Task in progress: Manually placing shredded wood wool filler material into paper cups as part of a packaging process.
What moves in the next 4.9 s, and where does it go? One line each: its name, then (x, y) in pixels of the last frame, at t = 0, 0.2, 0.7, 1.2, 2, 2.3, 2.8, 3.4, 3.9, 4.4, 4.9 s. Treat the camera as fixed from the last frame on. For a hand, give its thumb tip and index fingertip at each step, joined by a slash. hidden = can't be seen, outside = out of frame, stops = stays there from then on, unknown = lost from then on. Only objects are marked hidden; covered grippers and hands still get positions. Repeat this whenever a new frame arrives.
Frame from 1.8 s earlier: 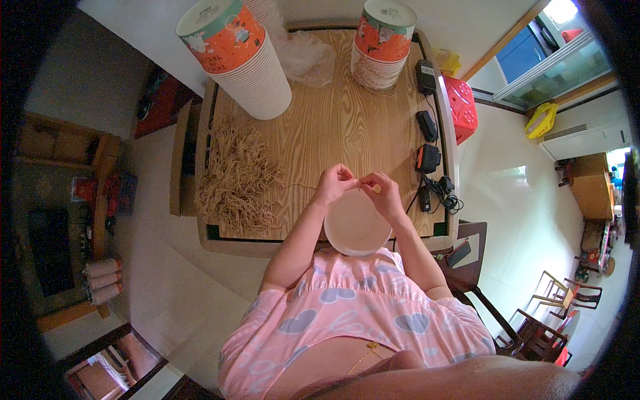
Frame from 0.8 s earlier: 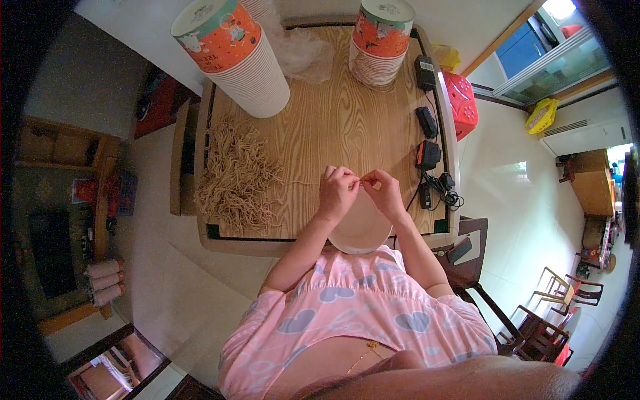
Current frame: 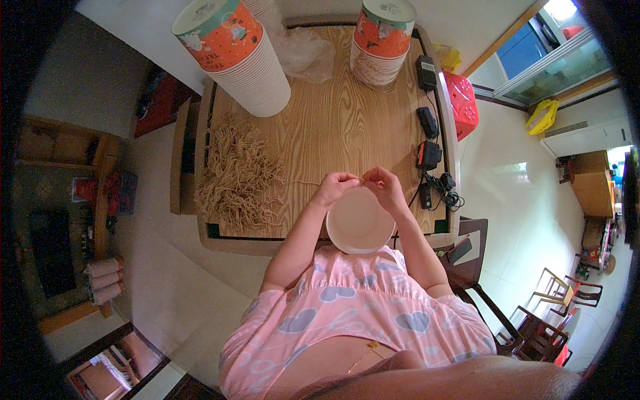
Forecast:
left hand: (357, 183)/(360, 182) (358, 181)/(360, 181) (358, 182)/(360, 181) (357, 180)/(360, 179) (354, 174)/(353, 173) (351, 176)/(349, 172) (356, 180)/(356, 169) (356, 178)/(356, 172) (356, 182)/(356, 178) stops

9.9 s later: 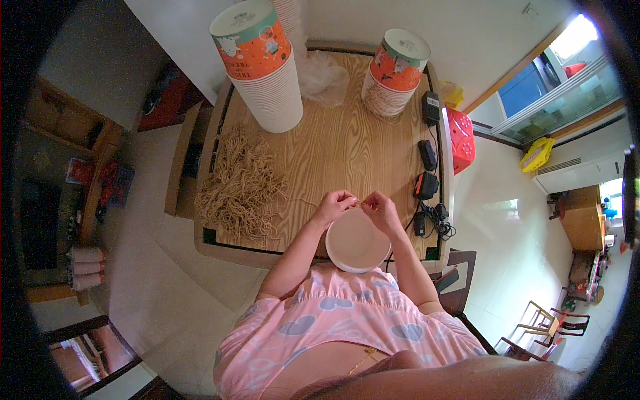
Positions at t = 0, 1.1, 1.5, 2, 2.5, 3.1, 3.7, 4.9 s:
strand of brown twine: (359, 203) (359, 202) (361, 201) (356, 199) (353, 200) (353, 198) (359, 196) (359, 189)
left hand: (354, 199)/(355, 202) (355, 200)/(356, 202) (355, 201)/(357, 200) (354, 195)/(355, 196) (352, 191)/(352, 194) (353, 189)/(353, 192) (356, 192)/(355, 194) (354, 184)/(353, 183)

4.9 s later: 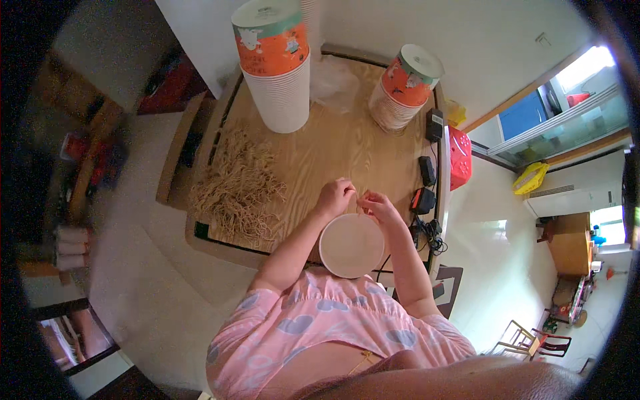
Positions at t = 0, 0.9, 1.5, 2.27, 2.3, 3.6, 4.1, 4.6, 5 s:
strand of brown twine: (357, 198) (350, 212) (354, 210) (347, 213) (346, 213) (305, 202) stops
left hand: (353, 193)/(352, 192) (344, 209)/(345, 207) (353, 204)/(354, 204) (348, 207)/(345, 206) (347, 209)/(345, 209) (352, 223)/(353, 219) stops
right hand: (359, 202)/(362, 204) (358, 222)/(362, 219) (360, 215)/(361, 217) (354, 217)/(354, 221) (353, 219)/(353, 223) (359, 231)/(359, 228) stops

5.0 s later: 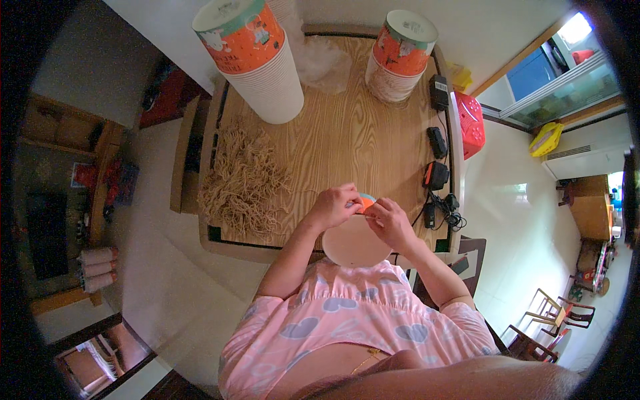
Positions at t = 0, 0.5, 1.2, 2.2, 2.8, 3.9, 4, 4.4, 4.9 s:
orange paper bucket with white interior: (356, 235) (357, 206) (347, 222) (345, 227) stops
strand of brown twine: (308, 193) (345, 184) (380, 175) (367, 224) (368, 207) (354, 211) (353, 212) (354, 211) (353, 206)
left hand: (357, 206)/(356, 203) (338, 212)/(325, 202) (330, 197)/(324, 185) (360, 238)/(357, 223) (356, 211)/(352, 207) (350, 212)/(350, 210) stops
right hand: (372, 219)/(371, 212) (382, 223)/(382, 219) (384, 172)/(389, 166) (377, 221)/(388, 205) (378, 208)/(381, 208) (360, 214)/(358, 213) (359, 214)/(358, 213) (360, 213)/(357, 204) (356, 209)/(358, 207)

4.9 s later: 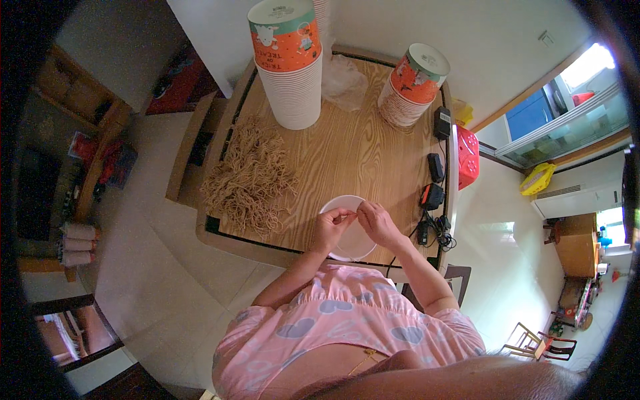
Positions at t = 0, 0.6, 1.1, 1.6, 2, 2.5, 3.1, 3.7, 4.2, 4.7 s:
orange paper bucket with white interior: (349, 228) (341, 230) (339, 233) (338, 232) (338, 232) (338, 231) (337, 232) (353, 237) (352, 242) (356, 243)
strand of brown twine: (357, 212) (349, 205) (346, 210) (346, 209) (346, 209) (350, 206) (354, 202) (354, 197) (352, 207) (350, 204)
left hand: (353, 215)/(352, 214) (343, 207)/(343, 207) (344, 209)/(342, 211) (344, 208)/(342, 210) (345, 207)/(343, 209) (346, 207)/(344, 209) (348, 208)/(346, 206) (355, 204)/(351, 199) (350, 200)/(348, 200) (349, 202)/(350, 203)
right hand: (360, 215)/(362, 214) (358, 204)/(355, 198) (360, 212)/(356, 202) (360, 213)/(355, 202) (360, 213)/(355, 202) (357, 206)/(352, 202) (352, 201)/(351, 203) (359, 198)/(360, 196) (357, 214)/(359, 209) (354, 214)/(355, 209)

